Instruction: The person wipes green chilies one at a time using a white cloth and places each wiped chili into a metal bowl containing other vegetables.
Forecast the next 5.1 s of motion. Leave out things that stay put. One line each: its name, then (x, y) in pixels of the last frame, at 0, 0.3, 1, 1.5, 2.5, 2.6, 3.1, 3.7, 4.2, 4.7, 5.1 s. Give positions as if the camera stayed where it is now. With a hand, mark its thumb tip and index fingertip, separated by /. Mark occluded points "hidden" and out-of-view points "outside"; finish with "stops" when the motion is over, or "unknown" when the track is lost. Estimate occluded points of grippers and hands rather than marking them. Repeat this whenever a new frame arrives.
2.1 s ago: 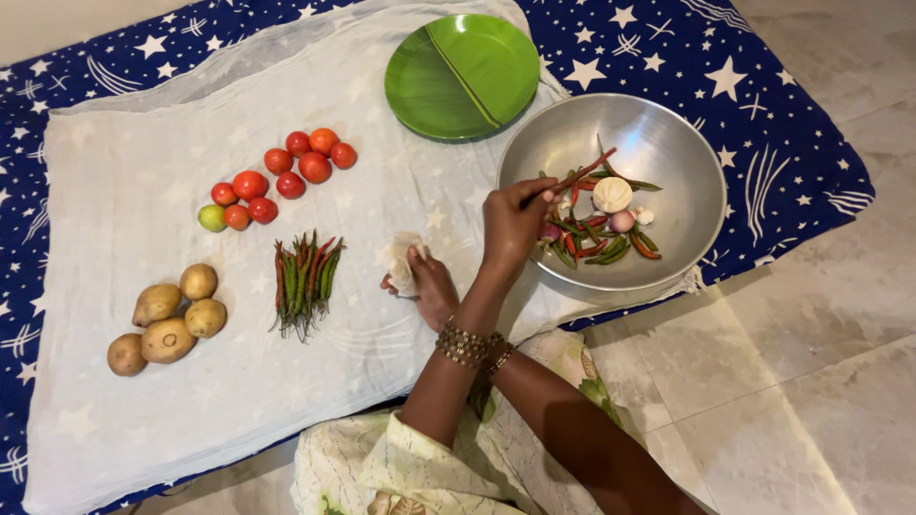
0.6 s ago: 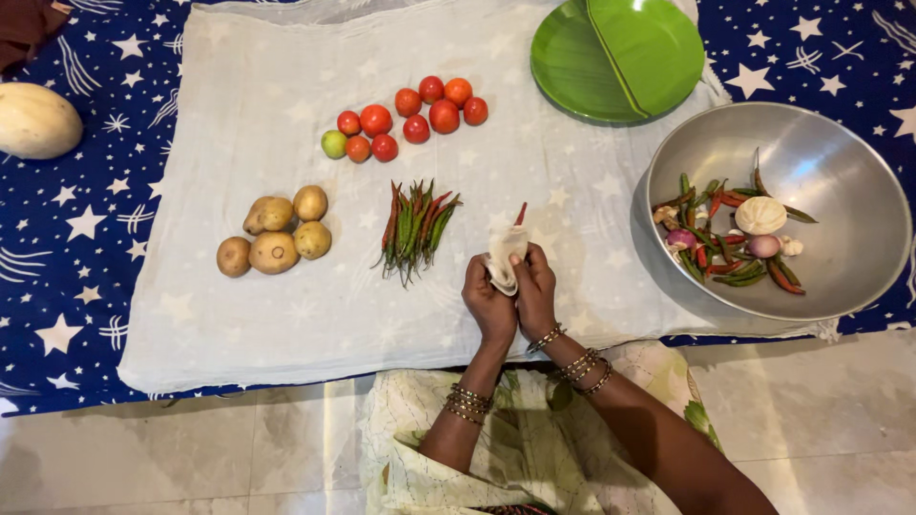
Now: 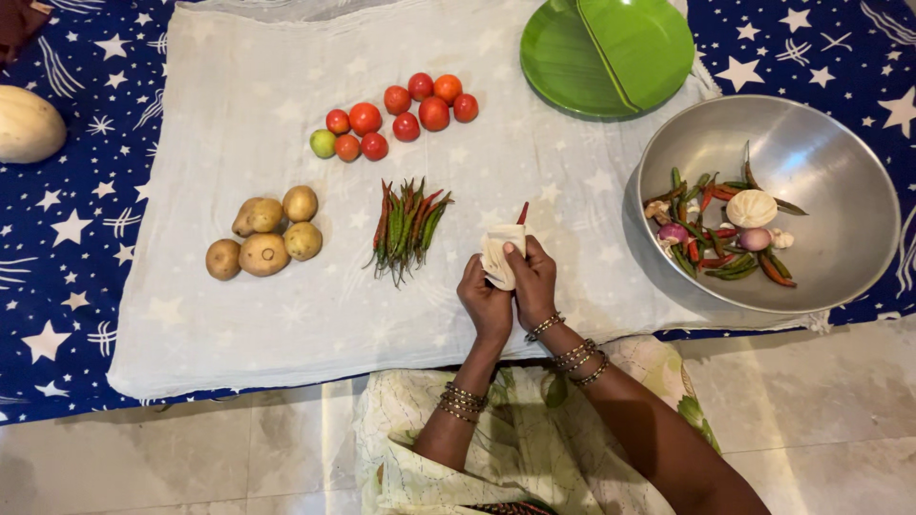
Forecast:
small white wiping cloth: (501, 253) (496, 250) (501, 254) (522, 251) (506, 241) (510, 238) (507, 236) (530, 226) (514, 230) (522, 227) (514, 232)
long red chili: (521, 222) (515, 217) (517, 221) (539, 221) (526, 211) (533, 210) (528, 204) hidden hidden hidden hidden
left hand: (507, 262)/(503, 257) (503, 260)/(501, 255) (505, 260)/(501, 260) (529, 271)/(520, 271) (520, 263)/(518, 258) (525, 263)/(522, 264) (519, 260)/(518, 256) (532, 274)/(524, 278) (524, 264)/(520, 274) (532, 270)/(526, 276) (525, 264)/(520, 276)
right hand: (507, 246)/(502, 246) (496, 253)/(495, 242) (502, 249)/(498, 246) (533, 233)/(518, 237) (512, 234)/(503, 225) (521, 228)/(507, 227) (517, 230)/(507, 226) (542, 214)/(526, 227) (527, 223)/(510, 228) (530, 215)/(519, 231) (524, 224)/(509, 232)

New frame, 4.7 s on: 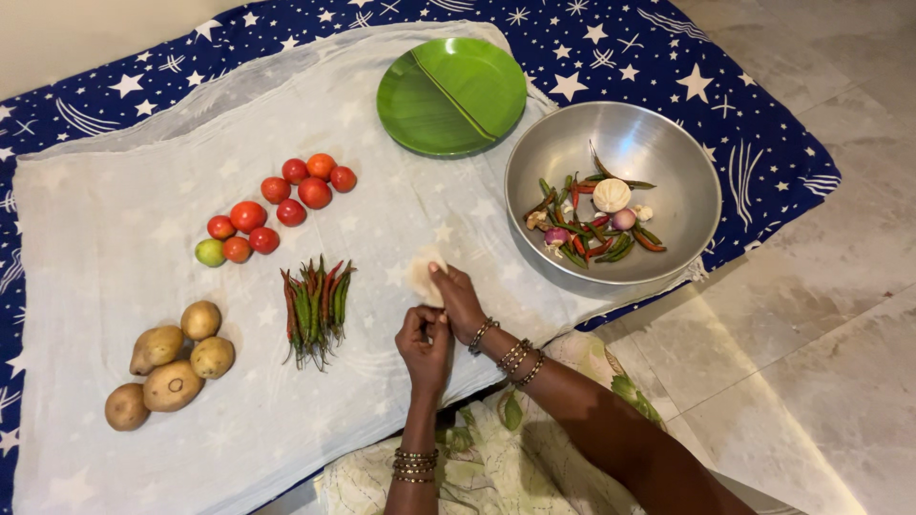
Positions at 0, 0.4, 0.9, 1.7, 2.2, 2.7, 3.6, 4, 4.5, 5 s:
small white wiping cloth: (425, 278) (418, 284) (411, 286) (427, 274) (419, 279) (402, 291) (406, 290) (396, 300) (406, 288) (414, 294)
long red chili: hidden hidden (420, 255) hidden hidden (409, 260) hidden hidden (383, 268) hidden
left hand: (443, 315)/(439, 323) (436, 311)/(434, 324) (427, 311)/(428, 311) (440, 314)/(443, 331) (435, 310)/(442, 317) (420, 311)/(425, 307) (435, 315)/(437, 331) (427, 312)/(437, 330) (423, 310)/(434, 317) (435, 312)/(440, 317)
right hand: (428, 265)/(424, 281) (425, 274)/(414, 285) (416, 283)/(408, 285) (433, 263)/(420, 275) (431, 266)/(415, 276) (415, 287)/(401, 284) (418, 282)/(404, 288) (411, 293)/(401, 297) (418, 285)/(408, 296) (422, 287)/(410, 286)

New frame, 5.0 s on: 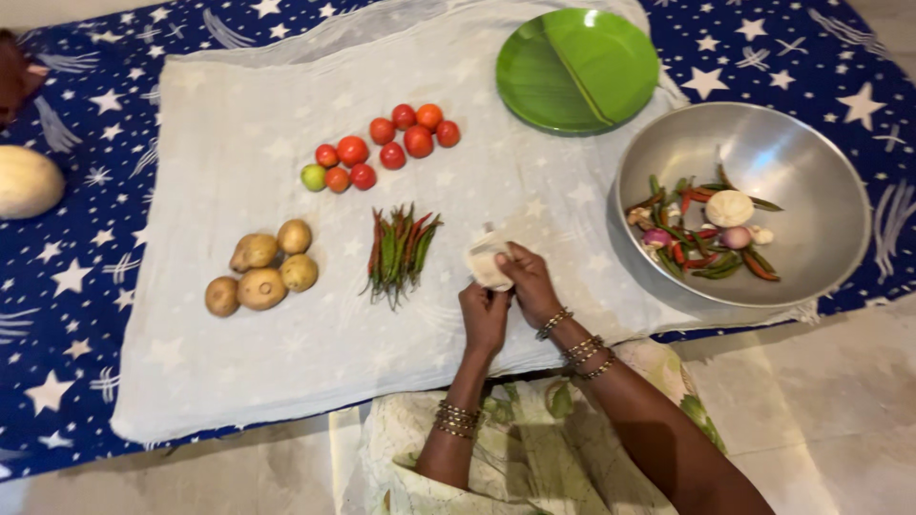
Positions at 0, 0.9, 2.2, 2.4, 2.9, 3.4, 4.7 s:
small white wiping cloth: (488, 260) (481, 271) (477, 262) (507, 246) (528, 229) stops
long red chili: hidden hidden (484, 248) (484, 261) (490, 258) (492, 263) (365, 249)
left hand: (504, 283)/(507, 289) (471, 276)/(475, 268) (479, 289)/(473, 282) (477, 289)/(472, 281) (476, 289)/(474, 279) (476, 288)/(475, 279) (395, 271)/(388, 277)
right hand: (498, 256)/(486, 252) (499, 271)/(481, 256) (489, 268)/(481, 261) (518, 247)/(511, 234) (542, 241)/(532, 225) (536, 240)/(526, 229) (539, 248)/(525, 233)

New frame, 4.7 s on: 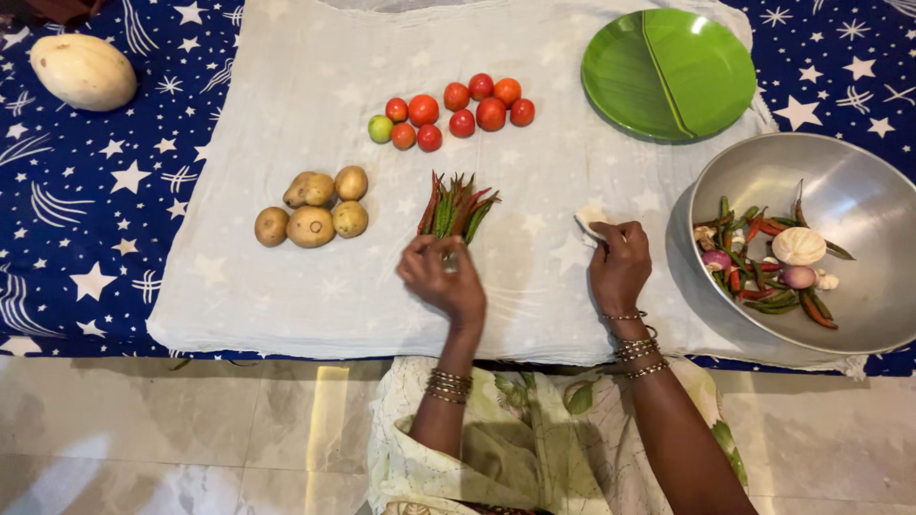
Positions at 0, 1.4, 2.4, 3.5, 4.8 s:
small white wiping cloth: (591, 222) (536, 231) (544, 232) (554, 228) (589, 236)
left hand: (456, 237)/(448, 240) (617, 256)/(619, 244) (763, 218)/(759, 216) (526, 259)/(522, 256) (534, 273)/(528, 265)
right hand: (604, 244)/(595, 225) (536, 257)/(532, 257) (547, 260)/(537, 255) (564, 244)/(560, 234) (610, 261)/(597, 242)

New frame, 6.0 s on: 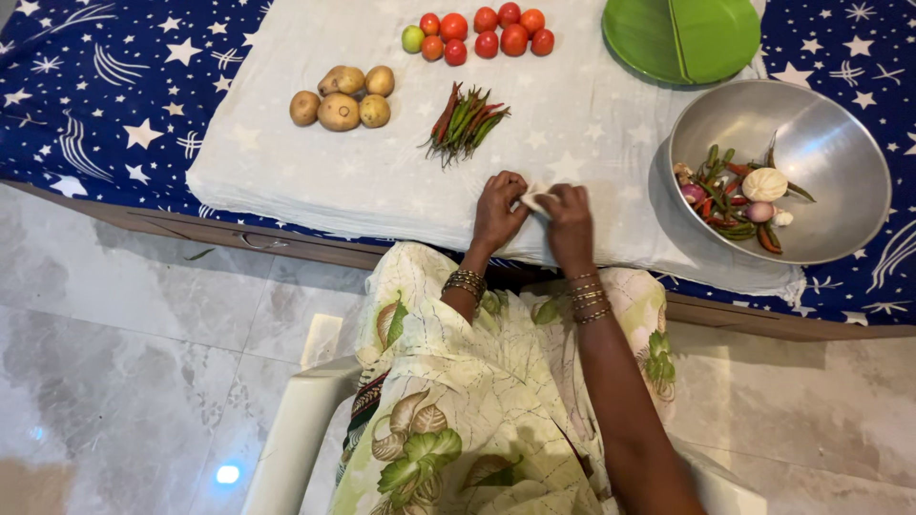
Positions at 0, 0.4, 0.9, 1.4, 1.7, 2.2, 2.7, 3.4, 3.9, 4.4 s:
small white wiping cloth: (537, 200) (581, 190) (610, 194) (555, 193) (593, 191) (569, 197) (531, 202) (534, 206) (556, 198) (597, 192)
right hand: (536, 209)/(537, 199) (568, 194)/(584, 182) (606, 200)/(614, 187) (556, 206)/(553, 195) (598, 207)/(600, 186) (579, 204)/(575, 192) (536, 214)/(529, 199) (536, 216)/(529, 206) (555, 213)/(558, 201) (600, 196)/(600, 186)

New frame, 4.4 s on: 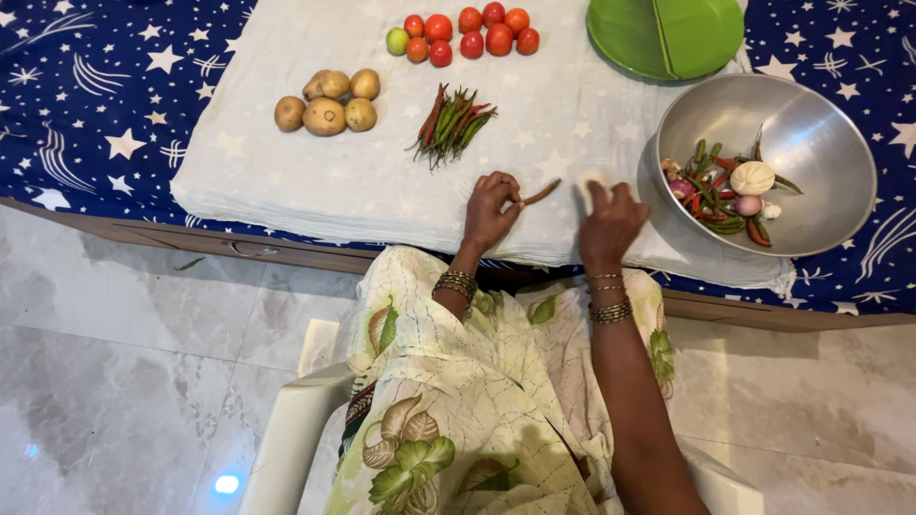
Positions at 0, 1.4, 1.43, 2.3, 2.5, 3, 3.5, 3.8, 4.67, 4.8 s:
small white wiping cloth: (590, 187) (536, 194) (536, 193) (546, 186) (532, 196) (525, 190) (571, 198) (566, 196) (547, 190) (567, 188)
left hand: (521, 205)/(513, 202) (520, 200)/(517, 195) (519, 199)/(517, 195) (525, 203)/(522, 195) (522, 203)/(521, 195) (517, 201)/(514, 199) (529, 206)/(529, 192) (528, 211)/(529, 200) (515, 199)/(512, 203) (515, 199)/(512, 203)
right hand: (593, 191)/(592, 181) (540, 203)/(530, 194) (540, 204)/(530, 196) (550, 197)/(545, 186) (542, 209)/(532, 194) (528, 205)/(522, 186) (558, 188)/(555, 185) (552, 187)/(552, 187) (551, 195)/(545, 189) (576, 191)/(570, 184)

